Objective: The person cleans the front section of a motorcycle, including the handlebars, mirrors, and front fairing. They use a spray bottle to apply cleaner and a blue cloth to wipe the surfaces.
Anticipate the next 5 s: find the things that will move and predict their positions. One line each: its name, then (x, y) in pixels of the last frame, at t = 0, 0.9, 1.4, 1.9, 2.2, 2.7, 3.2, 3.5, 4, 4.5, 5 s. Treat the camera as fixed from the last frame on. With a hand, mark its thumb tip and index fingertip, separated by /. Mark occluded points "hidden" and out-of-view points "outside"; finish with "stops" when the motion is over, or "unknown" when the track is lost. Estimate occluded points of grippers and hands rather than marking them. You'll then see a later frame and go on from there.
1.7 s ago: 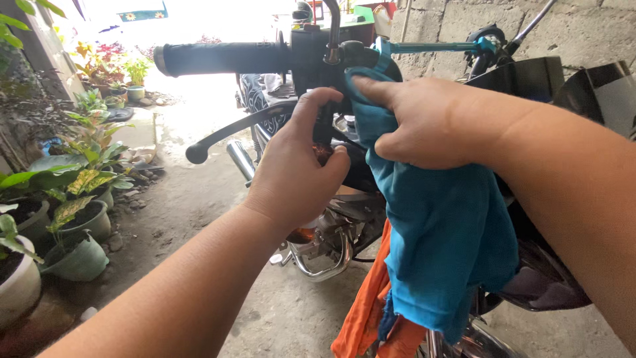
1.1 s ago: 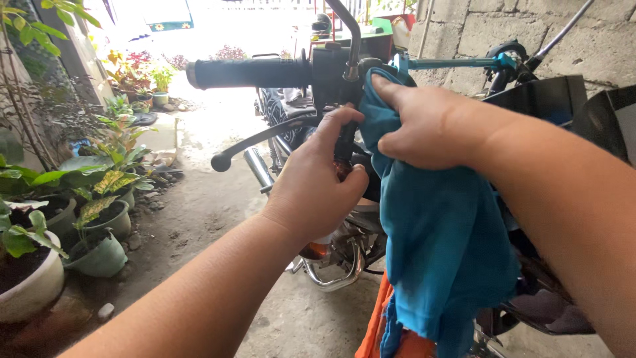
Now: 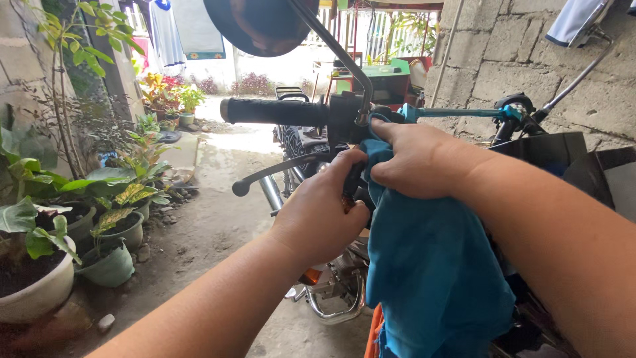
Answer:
blue and orange cloth: (435, 254) (430, 260) (418, 263) (409, 241) (433, 243) (425, 241) (431, 228) (429, 227) (428, 230) (432, 229) (416, 249)
left hand: (359, 205)/(363, 152) (355, 208)/(359, 154) (356, 211)/(358, 158) (359, 209)/(353, 160) (356, 211)/(361, 157) (354, 212)/(359, 160) (353, 211)/(356, 158) (350, 212)/(354, 158) (350, 210)/(355, 157) (349, 214)/(355, 161) (341, 213)/(345, 160)
right hand: (378, 171)/(379, 115) (382, 190)/(394, 128) (397, 184)/(384, 138) (409, 129)/(399, 137) (411, 133)/(408, 142) (424, 141)/(414, 144) (391, 131)/(382, 100) (407, 119)/(396, 94) (403, 133)/(399, 132) (410, 128)/(396, 96) (382, 170)/(380, 132)

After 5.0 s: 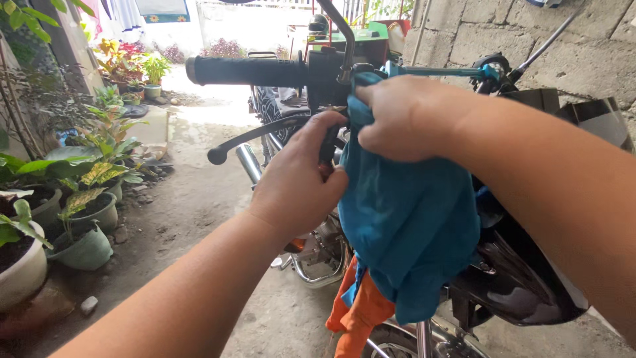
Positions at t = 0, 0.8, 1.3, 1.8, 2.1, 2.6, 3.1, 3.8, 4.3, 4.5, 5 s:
blue and orange cloth: (405, 209) (348, 245) (328, 225) (335, 233) (376, 222) (397, 218) (355, 227) (355, 231) (359, 224) (356, 229) (346, 254)
left hand: (333, 176)/(336, 124) (284, 164)/(278, 114) (277, 172)/(277, 124) (282, 171)/(279, 120) (282, 173)/(279, 124) (278, 173)/(279, 125) (282, 174)/(281, 121) (277, 178)/(281, 127) (273, 178)/(279, 124) (274, 178)/(280, 125) (274, 153)/(277, 105)
right hand: (372, 133)/(369, 95) (337, 187)/(357, 112) (384, 126)/(365, 127) (387, 123)/(360, 129) (433, 108)/(401, 109) (460, 103)/(432, 104) (414, 107)/(383, 111) (389, 99)/(367, 107) (400, 96)/(378, 104) (400, 114)/(379, 118) (384, 151)/(351, 157)

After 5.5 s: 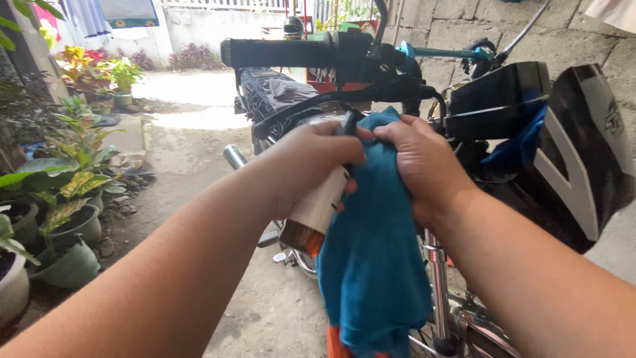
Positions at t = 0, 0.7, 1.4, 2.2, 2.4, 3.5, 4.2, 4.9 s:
amber spray bottle with white label: (321, 194) (363, 195) (364, 243) (367, 248) (403, 240) (421, 231) (397, 241) (391, 243)
blue and orange cloth: (376, 239) (470, 210) (435, 251) (451, 248) (456, 267) (436, 291) (489, 288) (482, 276)
left hand: (366, 156)/(372, 142) (412, 163)/(419, 149) (408, 208)/(411, 194) (405, 209)/(406, 195) (441, 194)/(447, 183) (462, 216)/(463, 176) (433, 217)/(419, 168) (426, 219)/(413, 173)
right hand: (386, 128)/(382, 118) (529, 79)/(485, 101) (438, 214)/(426, 188) (457, 252)/(450, 209) (469, 199)/(461, 189) (469, 218)/(447, 223) (455, 224)/(460, 193) (451, 224)/(441, 189)

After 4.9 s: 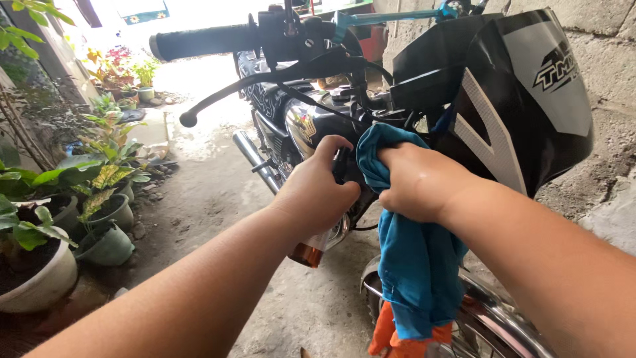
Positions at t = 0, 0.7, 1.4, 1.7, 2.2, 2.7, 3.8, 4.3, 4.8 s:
amber spray bottle with white label: (320, 216) (315, 214) (291, 212) (291, 214) (303, 210) (289, 209) (284, 215) (286, 219) (282, 220)
blue and orange cloth: (417, 244) (401, 278) (360, 240) (368, 241) (363, 255) (374, 231) (357, 249) (355, 249) (347, 259)
left hand: (349, 191)/(344, 148) (342, 188)/(338, 143) (315, 185)/(309, 146) (318, 184)/(312, 143) (330, 184)/(323, 143) (312, 181)/(304, 144) (307, 187)/(305, 149) (313, 190)/(307, 151) (304, 193)/(309, 153)
right hand: (386, 196)/(382, 162) (401, 247)/(404, 227) (391, 174)/(375, 175) (405, 181)/(390, 183) (378, 205)/(360, 210) (367, 210)/(385, 171) (366, 236)/(377, 206) (359, 205)/(364, 191) (370, 239)/(381, 227)

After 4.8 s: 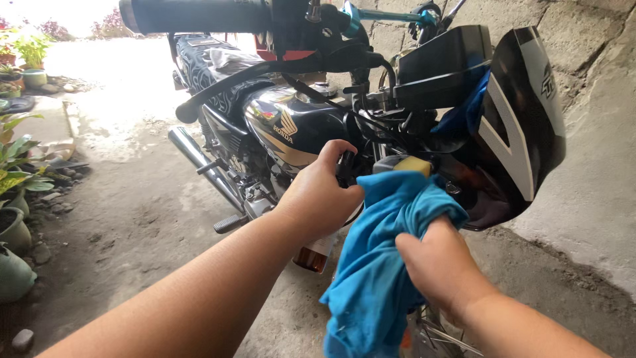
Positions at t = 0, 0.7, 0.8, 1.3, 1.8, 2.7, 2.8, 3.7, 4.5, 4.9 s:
amber spray bottle with white label: (325, 223) (311, 224) (310, 224) (305, 229) (308, 224) (320, 239) (326, 241) (444, 192) (540, 245) (568, 198)
blue and orange cloth: (383, 259) (376, 259) (369, 260) (388, 253) (357, 261) (374, 252) (372, 253) (424, 283) (575, 266) (607, 241)
left hand: (356, 193)/(349, 151) (342, 195)/(336, 150) (339, 196)/(334, 152) (335, 204)/(334, 159) (338, 201)/(340, 159) (356, 213)/(352, 166) (362, 216)/(359, 169) (481, 170)/(497, 121) (610, 229)/(610, 181) outside/(633, 146)
right hand: (408, 237)/(413, 225) (408, 207)/(400, 208) (407, 202)/(397, 203) (415, 202)/(411, 204) (410, 212)/(385, 211) (410, 204)/(390, 200) (408, 203)/(385, 201) (444, 231)/(411, 233) (634, 155)/(570, 182) outside/(568, 160)

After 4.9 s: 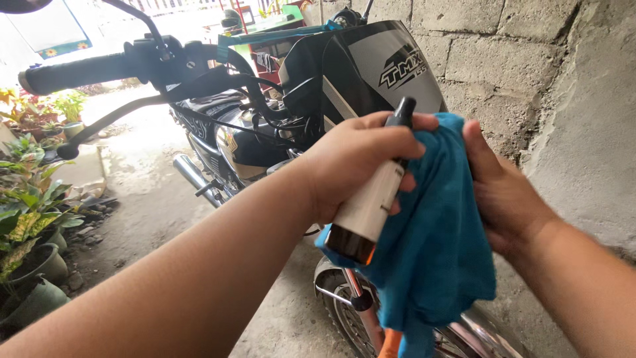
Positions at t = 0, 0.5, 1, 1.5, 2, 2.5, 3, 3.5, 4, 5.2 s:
amber spray bottle with white label: (372, 191) (388, 177) (340, 140) (315, 119) (308, 130) (321, 169) (313, 171) (313, 175) (314, 179) (310, 183)
blue and orange cloth: (432, 229) (479, 225) (473, 209) (420, 213) (426, 207) (406, 193) (397, 172) (383, 197) (375, 223) (392, 218)
left hand: (420, 147)/(435, 129) (439, 130)/(441, 113) (382, 107)/(378, 34) (349, 94)/(355, 50) (336, 103)/(330, 46) (341, 122)/(339, 97) (328, 126)/(330, 97) (327, 129)/(337, 110) (325, 136)/(324, 104) (332, 141)/(336, 128)
right hand: (475, 125)/(419, 147) (508, 132)/(450, 133) (475, 120)/(482, 99) (404, 150)/(430, 114) (416, 135)/(435, 107) (380, 143)/(359, 108) (388, 63)/(364, 35) (375, 133)/(351, 105) (386, 203)/(357, 173) (400, 155)/(413, 112)

